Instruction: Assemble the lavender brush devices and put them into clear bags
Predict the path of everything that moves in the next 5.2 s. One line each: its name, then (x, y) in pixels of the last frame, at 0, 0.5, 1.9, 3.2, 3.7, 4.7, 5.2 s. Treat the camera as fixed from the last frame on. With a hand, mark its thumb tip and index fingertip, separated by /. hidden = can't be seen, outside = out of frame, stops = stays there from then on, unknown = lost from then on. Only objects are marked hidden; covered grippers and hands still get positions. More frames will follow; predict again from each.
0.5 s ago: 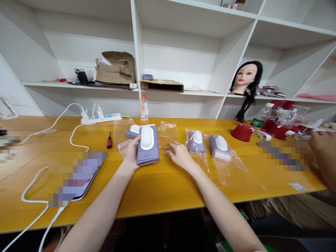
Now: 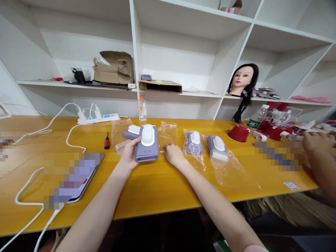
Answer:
lavender brush device: (148, 143) (154, 155) (157, 151) (160, 151) (159, 152) (163, 151) (171, 145)
clear plastic bag: (168, 135) (171, 131) (170, 113) hidden (173, 119) (174, 114) (182, 122)
left hand: (144, 138)/(150, 134) (152, 148)/(154, 146) (156, 146)/(157, 141) (158, 145)/(158, 140) (157, 145)/(154, 146) (159, 145)/(157, 144) (166, 162)/(161, 135)
right hand: (167, 151)/(165, 151) (175, 142)/(172, 144) (174, 137)/(172, 140) unknown

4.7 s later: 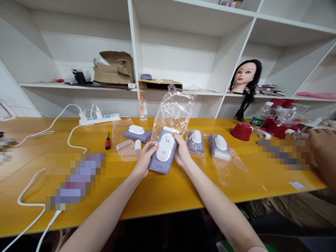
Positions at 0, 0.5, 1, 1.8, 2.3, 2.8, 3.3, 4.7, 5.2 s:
lavender brush device: (164, 150) (172, 144) (163, 141) (168, 144) (169, 142) (171, 138) stops
clear plastic bag: (174, 113) (183, 121) (163, 139) (165, 154) (167, 147) (171, 150) (168, 149) stops
left hand: (159, 145)/(158, 144) (167, 162)/(161, 135) (164, 153)/(161, 135) (166, 156)/(159, 141) (166, 153)/(161, 138) (170, 157)/(168, 150) (132, 132)/(132, 131) (138, 137)/(139, 136) (165, 150)/(169, 147)
right hand: (175, 132)/(170, 133) (177, 134)/(175, 134) (167, 140)/(162, 148) (173, 139)/(171, 140) (170, 145)/(173, 139) (175, 143)/(175, 135) (178, 134)/(175, 124) (147, 174)/(147, 176) (173, 172)/(165, 153)

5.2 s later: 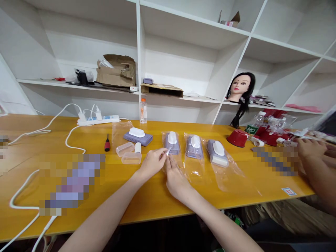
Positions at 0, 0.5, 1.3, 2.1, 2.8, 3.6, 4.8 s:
lavender brush device: (172, 143) (172, 143) (173, 146) (168, 160) (187, 178) (203, 187) (184, 175)
clear plastic bag: (173, 150) (173, 150) (172, 148) (175, 168) (171, 145) stops
translucent pink cap: (131, 158) (131, 158) (131, 158) (131, 158) (131, 158) (131, 158) (152, 163)
left hand: (166, 154)/(169, 151) (169, 156)/(174, 152) (163, 151)/(164, 151) (154, 143)/(156, 142) (165, 134)/(161, 131) (168, 147)/(170, 148) (159, 154)/(159, 156)
right hand: (173, 176)/(165, 156) (172, 156)/(172, 148) (173, 152)/(179, 146) (176, 179)/(181, 157) (198, 198)/(198, 177) (219, 201)/(218, 179) (197, 191)/(201, 172)

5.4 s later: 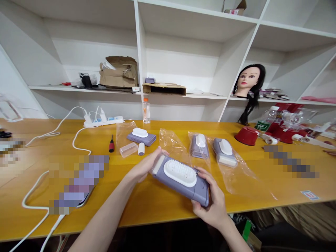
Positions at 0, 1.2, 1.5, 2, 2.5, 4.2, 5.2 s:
lavender brush device: (181, 179) (183, 179) (180, 170) (220, 183) (202, 182) (180, 175) (178, 165)
clear plastic bag: (172, 142) (172, 142) (172, 142) (172, 142) (170, 148) hidden (171, 154)
translucent pink cap: (158, 163) (161, 163) (158, 154) (188, 172) (180, 168) hidden hidden
left hand: (163, 148)/(169, 156) (166, 153)/(170, 156) (151, 140)/(166, 144) (177, 176)/(180, 175) (170, 171)/(176, 152) unknown
right hand: (195, 197)/(198, 174) (195, 196)/(198, 177) (191, 191)/(198, 172) (242, 197)/(240, 177) (216, 198)/(221, 184) (180, 189)/(192, 170) (183, 181)/(197, 159)

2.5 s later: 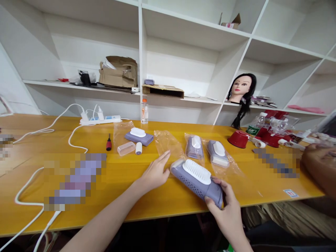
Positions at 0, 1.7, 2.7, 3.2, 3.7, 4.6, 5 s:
lavender brush device: (197, 180) (177, 173) (175, 164) (177, 153) (172, 148) (178, 142) (178, 142)
clear plastic bag: (169, 146) hidden (170, 151) (177, 160) (172, 156) (175, 145) (175, 145)
right hand: (209, 194)/(214, 181) (176, 186)/(187, 168) (179, 178)/(192, 158) (183, 162)/(183, 156) (175, 155)/(169, 150) (163, 147)/(162, 143) (141, 140)/(149, 132)

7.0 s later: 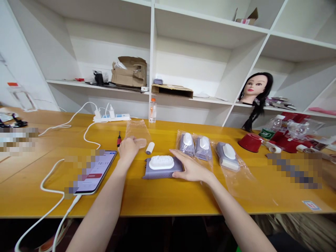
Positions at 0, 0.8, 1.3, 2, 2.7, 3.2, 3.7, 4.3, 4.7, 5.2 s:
lavender brush device: (163, 167) (163, 166) (163, 166) (161, 155) (154, 161) (153, 168) stops
small white roller: (150, 148) (151, 147) (168, 141) (182, 135) (181, 139) (173, 149) (174, 146) (177, 146) (173, 150) (171, 151)
translucent pink cap: (140, 143) (137, 146) (134, 147) stops
left hand: (135, 142)/(136, 139) (140, 145)/(138, 139) (150, 178)/(157, 149) (158, 152)/(162, 138) (158, 143)/(162, 151) (159, 151)/(159, 155) unknown
right hand: (174, 176)/(170, 150) (149, 154)/(148, 148) (169, 145)/(167, 135) (180, 137)/(182, 126) (181, 139)/(181, 132) (170, 149)/(169, 144) (171, 145)/(171, 140) (174, 142)/(174, 139) (169, 147)/(168, 145) (171, 149)/(166, 144)

